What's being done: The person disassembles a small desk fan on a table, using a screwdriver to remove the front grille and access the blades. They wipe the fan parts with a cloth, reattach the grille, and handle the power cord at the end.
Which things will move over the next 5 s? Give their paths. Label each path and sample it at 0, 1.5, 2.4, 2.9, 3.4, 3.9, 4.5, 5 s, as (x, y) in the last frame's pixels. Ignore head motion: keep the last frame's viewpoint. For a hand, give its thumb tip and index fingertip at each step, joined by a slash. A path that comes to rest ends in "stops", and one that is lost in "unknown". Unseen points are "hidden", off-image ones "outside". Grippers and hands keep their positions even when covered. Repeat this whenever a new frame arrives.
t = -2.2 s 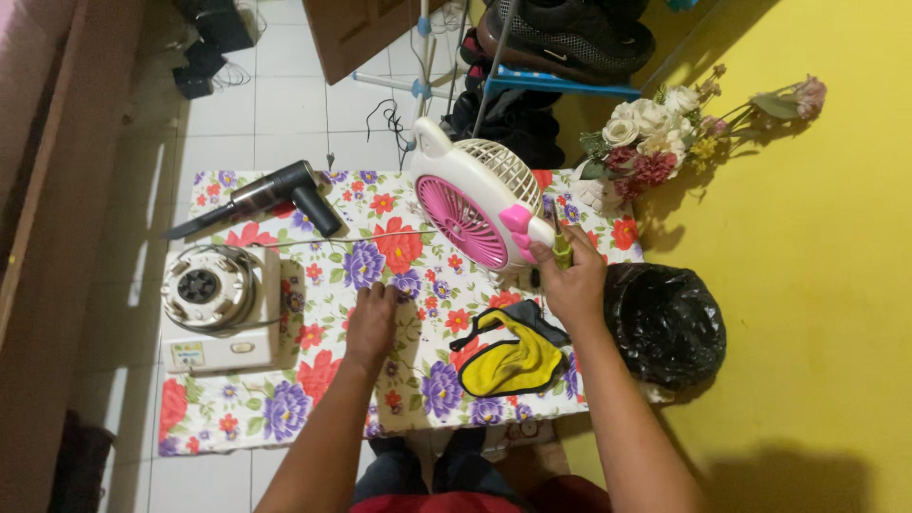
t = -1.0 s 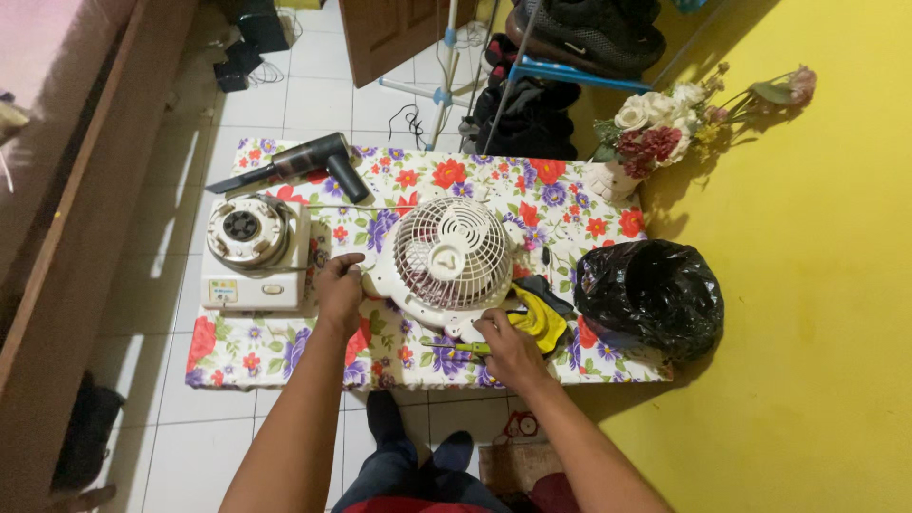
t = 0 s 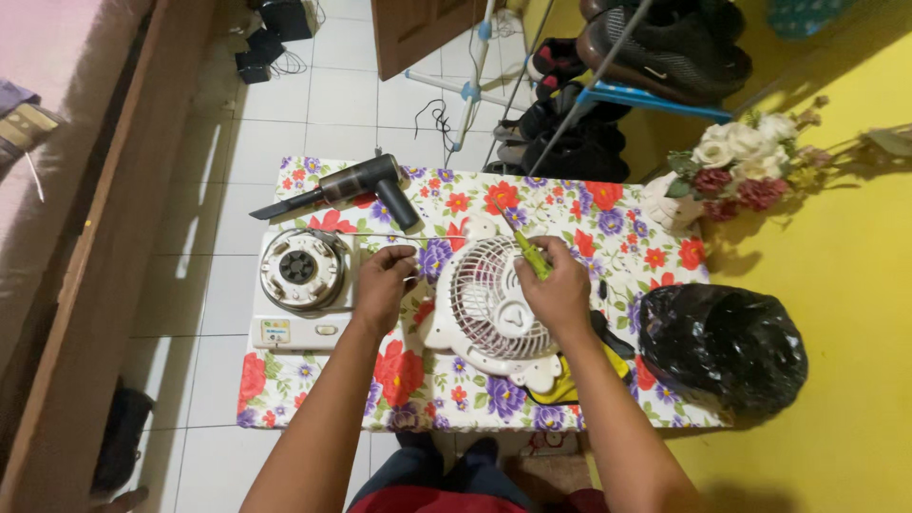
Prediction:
green-handled screwdriver: (529, 251) (494, 244) (496, 242) (496, 242) (480, 246) (473, 226) (476, 233) (475, 237)
left hand: (411, 260)/(413, 253) (449, 277)/(451, 270) (443, 281)/(443, 260) (444, 279)/(445, 261) (444, 277)/(445, 264) (449, 273)/(450, 261) (436, 288)/(444, 276) (437, 288)/(446, 276)
right hand: (519, 262)/(535, 245) (504, 254)/(503, 238) (505, 254)/(502, 237) (504, 254)/(502, 235) (495, 251)/(483, 236) (481, 233)/(470, 209) (486, 239)/(473, 215) (483, 244)/(471, 219)

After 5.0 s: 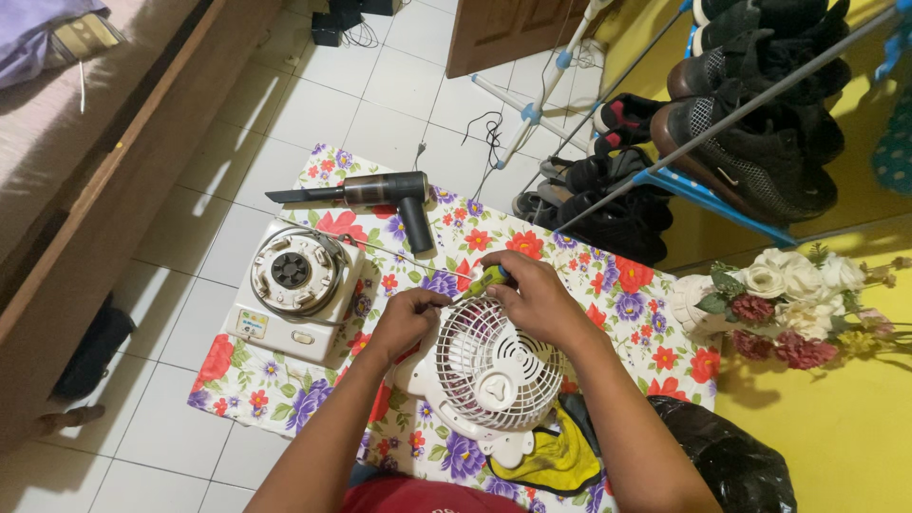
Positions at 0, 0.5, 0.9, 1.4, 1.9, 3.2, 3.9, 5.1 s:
green-handled screwdriver: (483, 282) (485, 282) (485, 280) hidden hidden hidden hidden (507, 274)
right hand: (490, 292)/(485, 262) (493, 289)/(489, 261) (491, 287)/(489, 260) (462, 286)/(484, 273) (456, 276)/(461, 257) (450, 285)/(451, 270) (458, 285)/(459, 264) (521, 261)/(528, 260)

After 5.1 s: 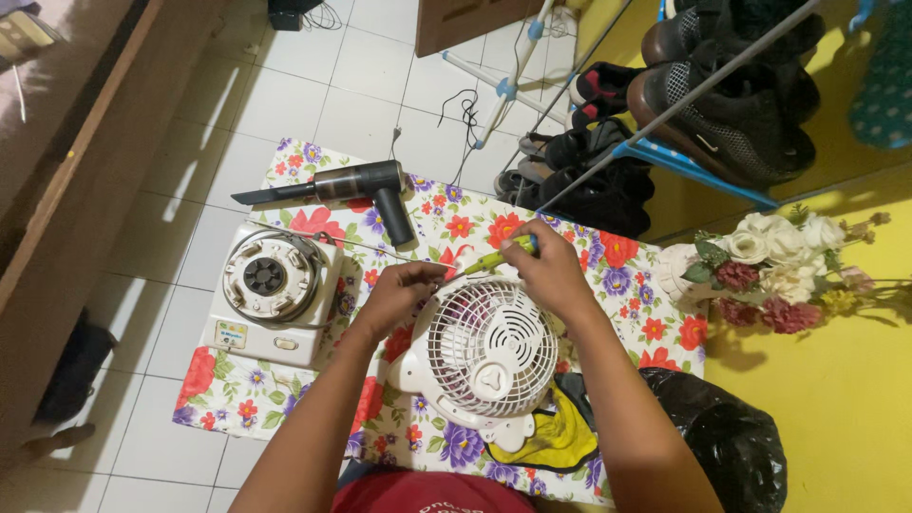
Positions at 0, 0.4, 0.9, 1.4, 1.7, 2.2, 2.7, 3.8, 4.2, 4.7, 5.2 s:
green-handled screwdriver: (492, 259) (504, 256) (549, 268) (554, 269) (555, 268) (556, 267) (550, 267) (505, 255) (488, 258) hidden hidden
left hand: (428, 290)/(442, 275) (441, 280)/(450, 275) (466, 265)/(470, 257) (473, 271)/(476, 257) (467, 269)/(478, 251) (459, 273)/(475, 256) (459, 271)/(474, 253) (460, 280)/(463, 260) stops
right hand: (504, 246)/(512, 244) (522, 241)/(527, 242) (572, 259)/(572, 260) (577, 264)/(577, 264) (578, 262)/(577, 261) (580, 262)/(579, 261) (569, 262)/(571, 261) (509, 253)/(520, 239) (506, 265)/(486, 240) (485, 258)/(487, 240) (479, 256)/(496, 238)

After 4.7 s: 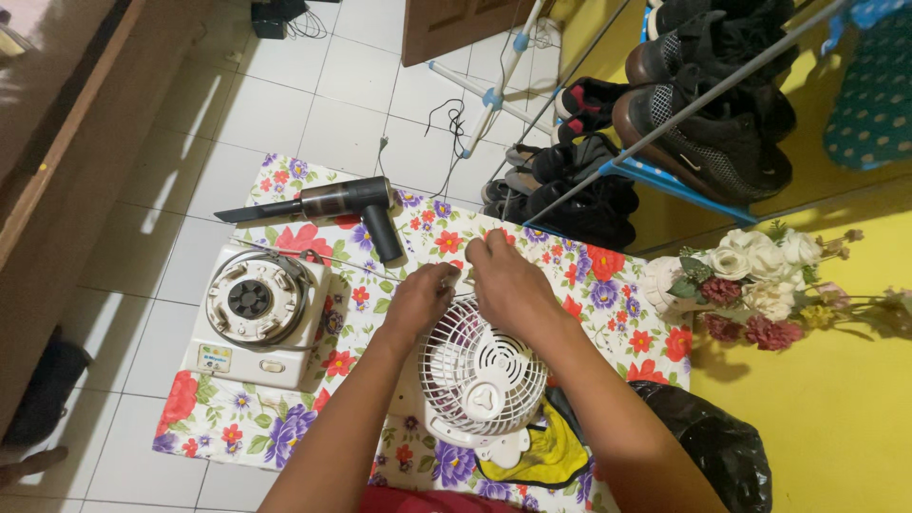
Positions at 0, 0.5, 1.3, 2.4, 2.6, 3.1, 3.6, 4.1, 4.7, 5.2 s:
green-handled screwdriver: hidden hidden hidden hidden hidden hidden hidden hidden (493, 266) (590, 321)
left hand: (451, 292)/(454, 273) (451, 290)/(453, 271) (448, 288)/(452, 270) (446, 286)/(450, 268) (445, 284)/(450, 266) (445, 282)/(449, 268) (444, 284)/(449, 266) (442, 285)/(448, 267) (441, 281)/(447, 265) (433, 286)/(431, 273)
right hand: (474, 274)/(476, 256) (468, 272)/(485, 253) (467, 269)/(481, 248) (465, 268)/(489, 254) (459, 264)/(498, 258) (465, 260)/(487, 239) (465, 261)/(488, 240) (467, 265)/(485, 244) (477, 256)/(508, 256) (589, 326)/(590, 327)

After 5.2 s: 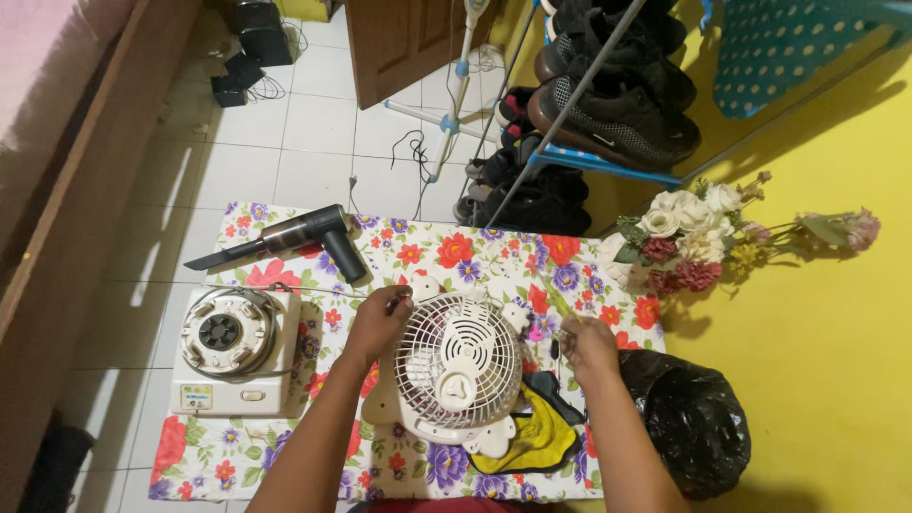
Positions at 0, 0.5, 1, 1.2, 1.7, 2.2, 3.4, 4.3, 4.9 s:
white and pink desk fan: (455, 366) (455, 366) (458, 366) (457, 350) (464, 303) stops
green-handled screwdriver: (561, 308) (561, 320) (564, 334) stops
white power cord: (325, 292) (325, 292) (325, 292) (325, 292) (325, 292) (316, 301) (313, 292) (330, 265) (337, 286)
left hand: (409, 302)/(406, 291) (401, 324)/(394, 315) (407, 325)/(401, 304) (394, 303)/(395, 300) (381, 280)/(403, 297) (350, 309)/(349, 310) (327, 287)/(339, 288) (338, 272)/(352, 282) (277, 287)/(269, 267)
right hand: (567, 316)/(569, 317) (567, 334)/(587, 329) (528, 339)/(522, 336) (529, 325)/(513, 318) (535, 311)/(519, 321) (514, 345)/(511, 334) (314, 294)/(318, 263) (351, 269)/(330, 285) (348, 289)/(341, 292)

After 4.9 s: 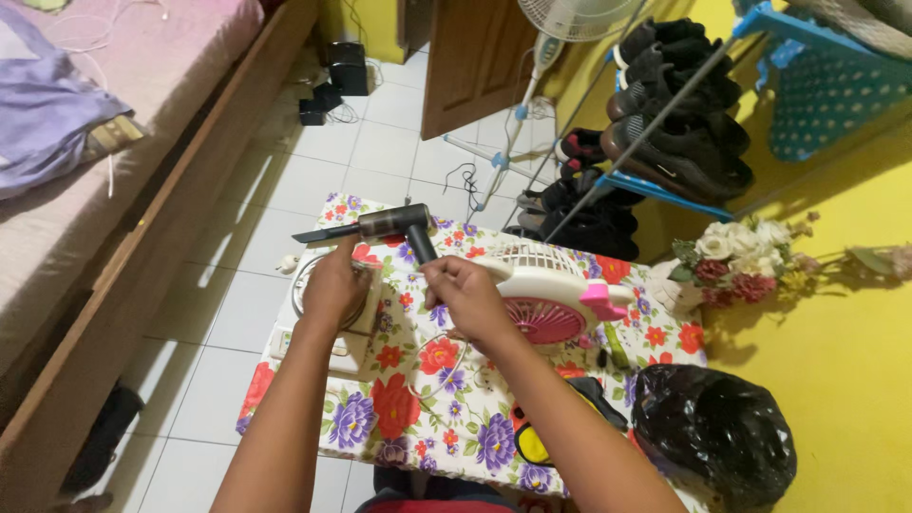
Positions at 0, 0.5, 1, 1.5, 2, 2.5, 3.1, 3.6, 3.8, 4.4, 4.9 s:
white power cord: (416, 271) (411, 266) (399, 227) (400, 243) (440, 339) (496, 392) (424, 369) (431, 376) (446, 333) (445, 316) (431, 262)
left hand: (359, 269)/(354, 251) (408, 284)/(431, 262) (370, 274)/(360, 234) (296, 235)/(314, 246) (408, 292)/(422, 293) (467, 389)/(465, 353) (429, 328)/(442, 345) (436, 357)/(431, 362) (417, 320)/(411, 333) (448, 303)/(446, 307) (412, 248)/(420, 254)
right hand: (431, 271)/(422, 275) (428, 234)/(400, 253) (422, 234)/(408, 236) (499, 282)/(494, 291) (458, 348)/(450, 345) (489, 351)/(479, 345) (426, 376)/(428, 371) (447, 367)/(436, 342) (487, 330)/(482, 329) (464, 316)/(461, 309) (463, 276)/(466, 275)

